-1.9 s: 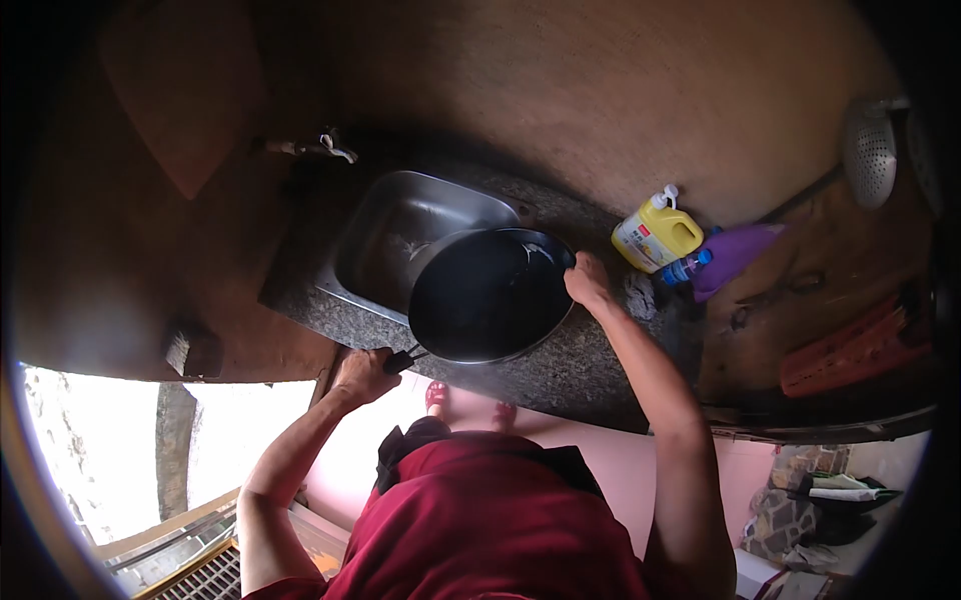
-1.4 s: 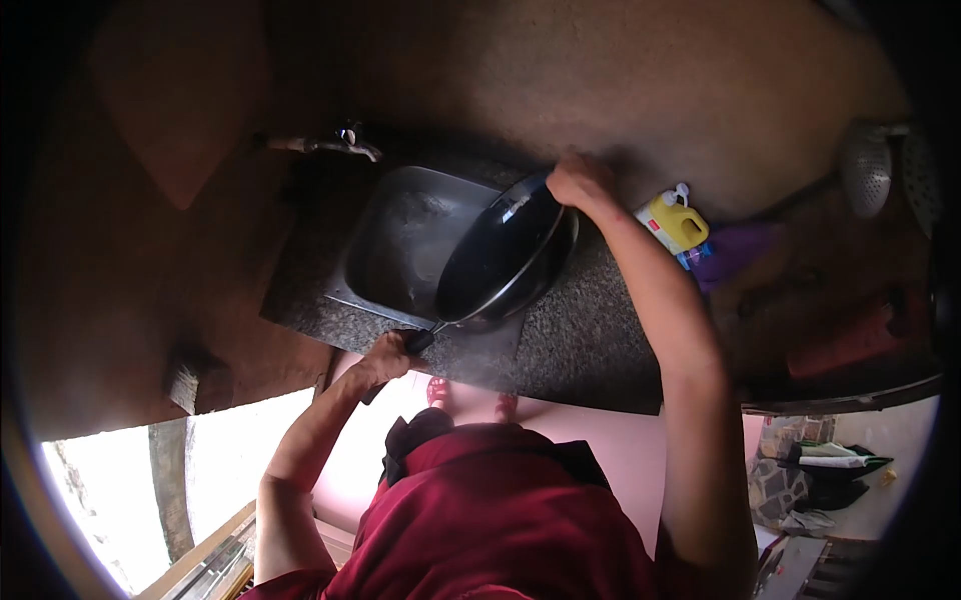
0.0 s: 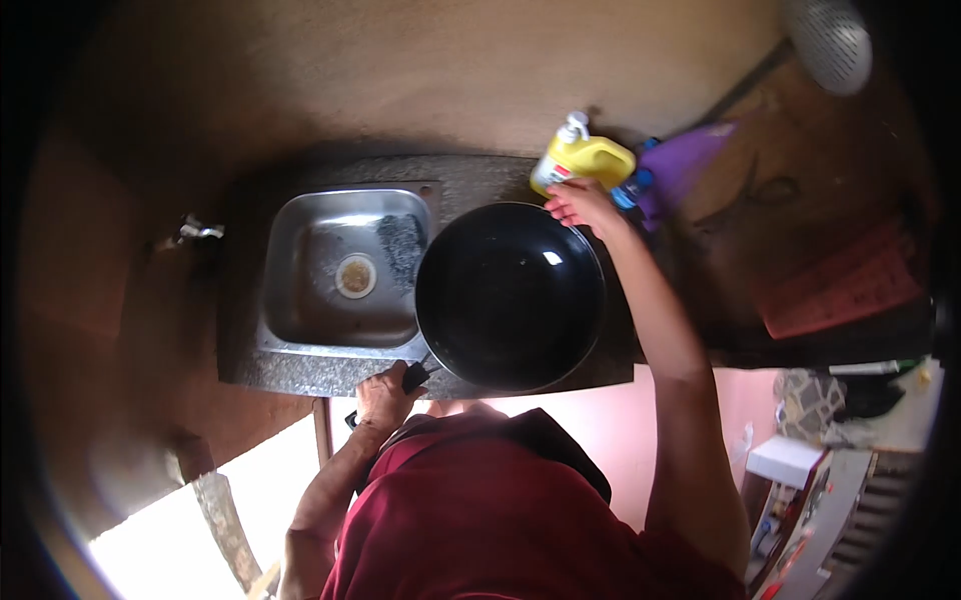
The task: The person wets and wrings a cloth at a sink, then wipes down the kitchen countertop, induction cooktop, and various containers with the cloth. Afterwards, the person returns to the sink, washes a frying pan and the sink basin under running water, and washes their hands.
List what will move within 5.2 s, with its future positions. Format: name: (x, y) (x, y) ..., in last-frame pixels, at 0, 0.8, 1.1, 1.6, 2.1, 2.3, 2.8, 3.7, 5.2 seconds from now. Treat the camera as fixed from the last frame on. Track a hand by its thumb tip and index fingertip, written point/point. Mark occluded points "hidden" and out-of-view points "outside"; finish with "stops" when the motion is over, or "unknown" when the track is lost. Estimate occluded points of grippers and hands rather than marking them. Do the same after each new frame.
black frying pan: (509, 297) (314, 324) (310, 314) (298, 312) (294, 315) (294, 316) (297, 317) stops
gray mesh scouring cloth: (401, 247) (363, 224) (349, 215) (272, 310) (272, 310) (272, 310) (272, 310) (322, 295) (321, 361)
left hand: (422, 391)/(404, 378) (314, 443)/(294, 437) (298, 426)/(281, 425) (286, 423)/(269, 418) (282, 423)/(267, 417) (281, 422)/(266, 415) (283, 421)/(267, 416) (283, 425)/(272, 414) (276, 424)/(275, 421)
right hand: (551, 186)/(548, 193) (397, 255)/(397, 250) (370, 219)/(363, 210) (192, 245)/(196, 215) (184, 236)/(177, 236) (187, 238)/(179, 233) (206, 251)/(222, 219) (331, 300)/(333, 292) (323, 349)/(319, 339)

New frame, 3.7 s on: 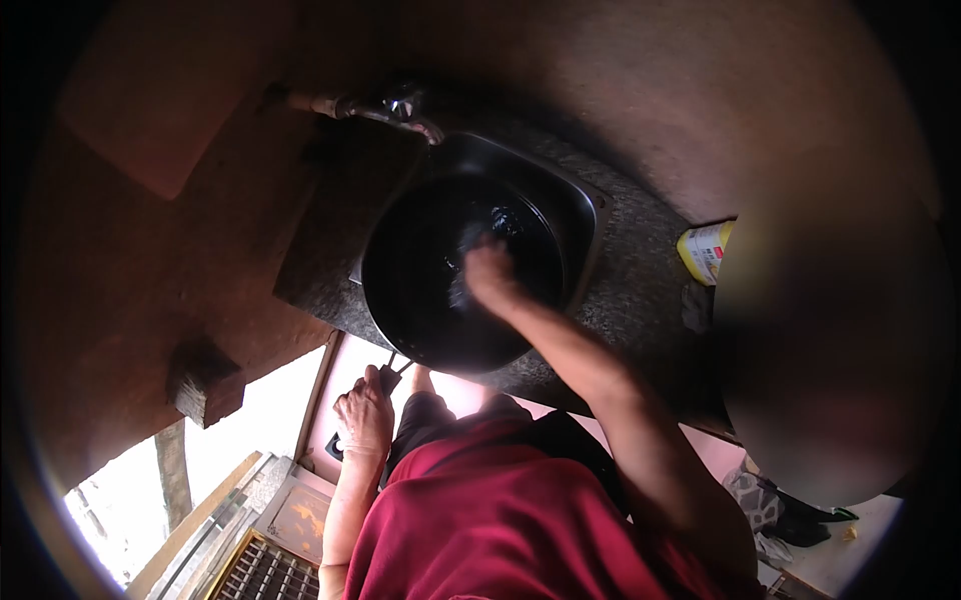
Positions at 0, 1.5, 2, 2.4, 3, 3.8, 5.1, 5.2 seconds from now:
black frying pan: (463, 273) (461, 274) (469, 277) (518, 260) (458, 235) (517, 223) (493, 245) (488, 243)
gray mesh scouring cloth: (470, 255) (449, 329) (508, 225) (544, 145) hidden hidden hidden hidden
left hand: (383, 392)/(372, 375) (375, 389)/(372, 384) (395, 390)/(373, 375) (428, 395)/(417, 378) (373, 360)/(355, 341) (453, 397)/(439, 385) (450, 402)/(439, 387) (444, 391)/(437, 376)
right hand: (467, 260)/(468, 251) (452, 315)/(446, 300) (514, 207)/(511, 208) (569, 106)/(574, 100) (393, 114)/(396, 103) (616, 80)/(622, 74) (555, 160)/(558, 139) (477, 128)/(490, 87)

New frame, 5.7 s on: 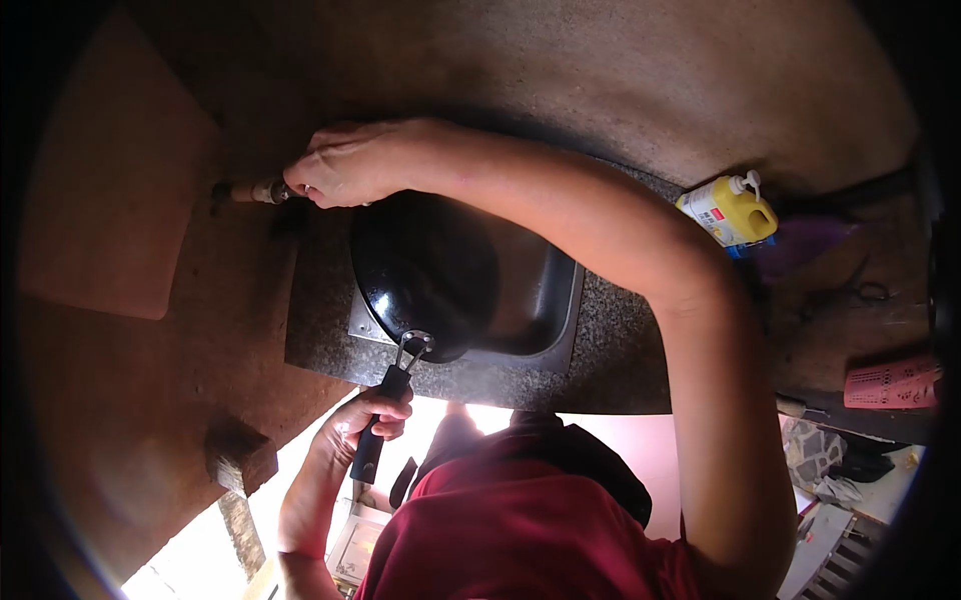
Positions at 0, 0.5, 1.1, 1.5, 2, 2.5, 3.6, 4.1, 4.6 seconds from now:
black frying pan: (425, 271) (445, 259) (460, 274) (476, 266) (468, 277) (471, 266) (485, 243) (494, 271) (454, 288)
gray mesh scouring cloth: hidden (444, 150) (406, 205) (401, 216) (402, 223) (478, 250) (463, 206) hidden hidden
left hand: (405, 414)/(398, 405) (418, 381)/(410, 377) (428, 340)/(419, 361) (444, 345)/(436, 363) (437, 352)/(435, 359) (413, 323)/(432, 351) (472, 376)/(460, 379) (395, 405)/(390, 388) (381, 418)/(360, 393)
right hand: (312, 202)/(313, 189) (454, 166)/(443, 145) (397, 219)/(396, 209) (398, 225)/(401, 216) (395, 232)/(397, 222) (481, 285)/(486, 270) (411, 235)/(410, 230) (543, 201)/(535, 211) (346, 187)/(328, 155)

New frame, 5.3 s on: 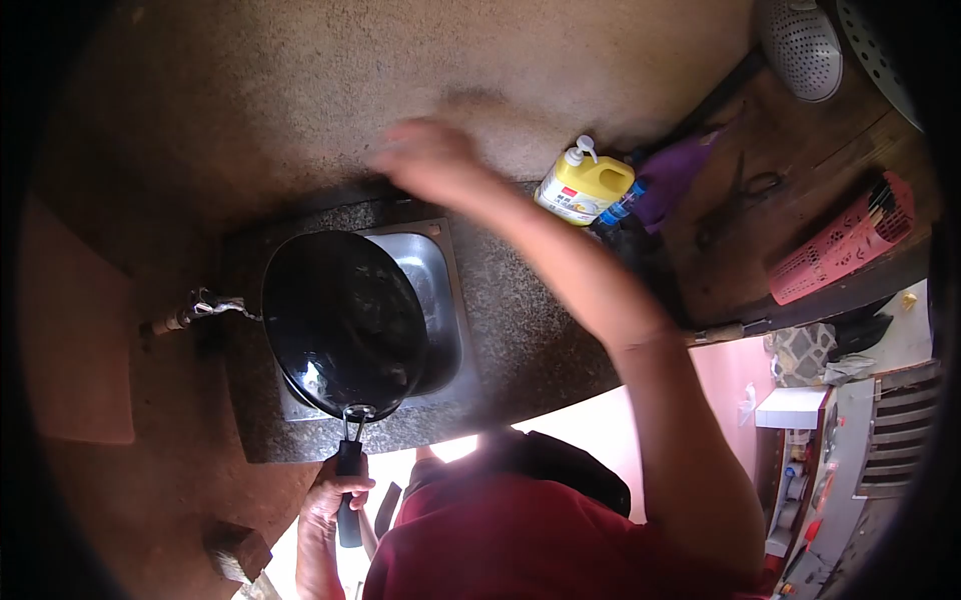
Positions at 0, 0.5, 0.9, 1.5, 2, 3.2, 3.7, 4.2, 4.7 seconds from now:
black frying pan: (344, 324) (453, 313) (538, 330) (547, 321) stops
left hand: (371, 487)/(362, 472) (391, 453)/(389, 440) (461, 433)/(458, 414) (391, 340)/(399, 321) (287, 343)/(304, 313) (271, 318)/(286, 315) (282, 312)/(299, 306) (238, 308)/(262, 282) (249, 289)/(270, 266)
right hand: (381, 165)/(396, 144) (584, 140)/(577, 160) (588, 142)/(586, 161) (435, 275)/(406, 295) (291, 310)/(311, 291) (295, 327)/(290, 325) (287, 316)/(287, 322) (200, 317)/(205, 288) (211, 296)/(216, 273)

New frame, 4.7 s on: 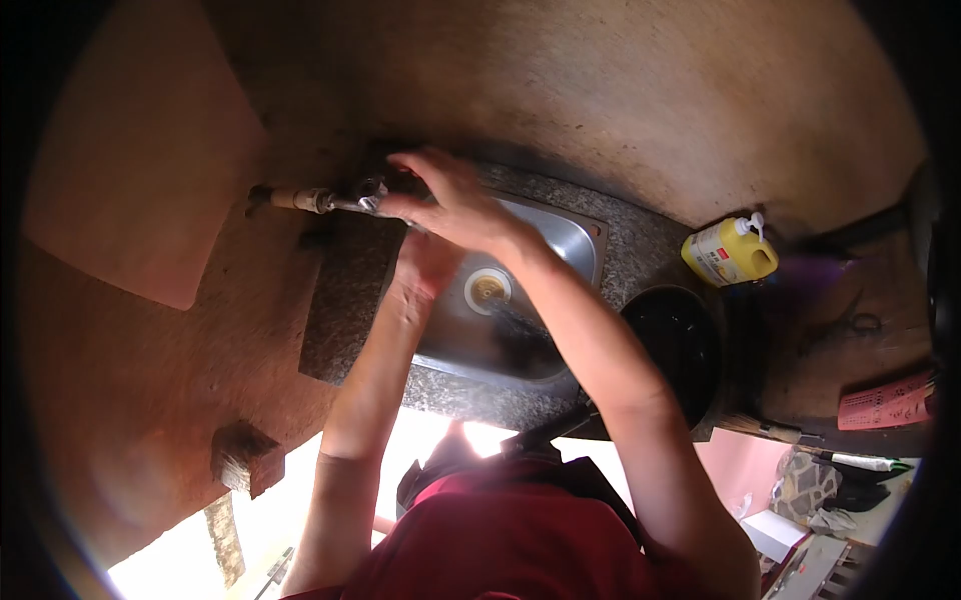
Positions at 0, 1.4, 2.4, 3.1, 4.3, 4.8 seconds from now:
gray mesh scouring cloth: (515, 327) hidden hidden (472, 226) (475, 203) (448, 201)
left hand: (419, 205)/(451, 193) (454, 239)/(457, 251) (434, 212)/(443, 205) (430, 222)/(446, 218) (435, 222)/(447, 225) (425, 215)/(440, 210)
right hand: (394, 194)/(401, 172) (449, 259)/(446, 260) (461, 319)/(450, 308) (474, 256)/(475, 257) (490, 200)/(489, 198) (458, 208)/(453, 209)

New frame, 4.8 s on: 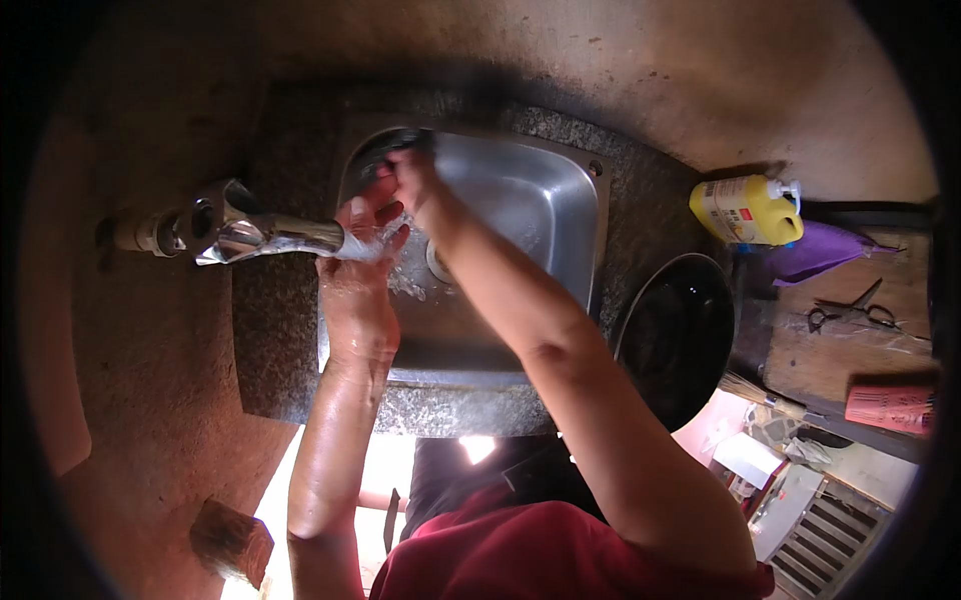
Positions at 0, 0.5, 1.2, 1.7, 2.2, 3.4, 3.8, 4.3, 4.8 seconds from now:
gray mesh scouring cloth: (390, 148) (426, 166) (503, 261) (558, 332) (501, 332) (468, 267) (468, 267) (487, 255) (561, 322)
left hand: (355, 204)/(380, 185) (369, 201)/(399, 184) (367, 208)/(387, 222) (389, 194)/(413, 216) (381, 199)/(406, 219) (370, 231)/(393, 215) (372, 226)/(399, 220) (411, 217)/(442, 213) (376, 281)/(366, 254)
right hand: (404, 155)/(398, 157) (442, 202)/(434, 191) (379, 221)/(382, 223) (557, 322)/(561, 320) (524, 358)/(530, 355) (374, 221)/(372, 245) (388, 221)/(381, 209) (470, 279)/(473, 278) (326, 277)/(383, 203)

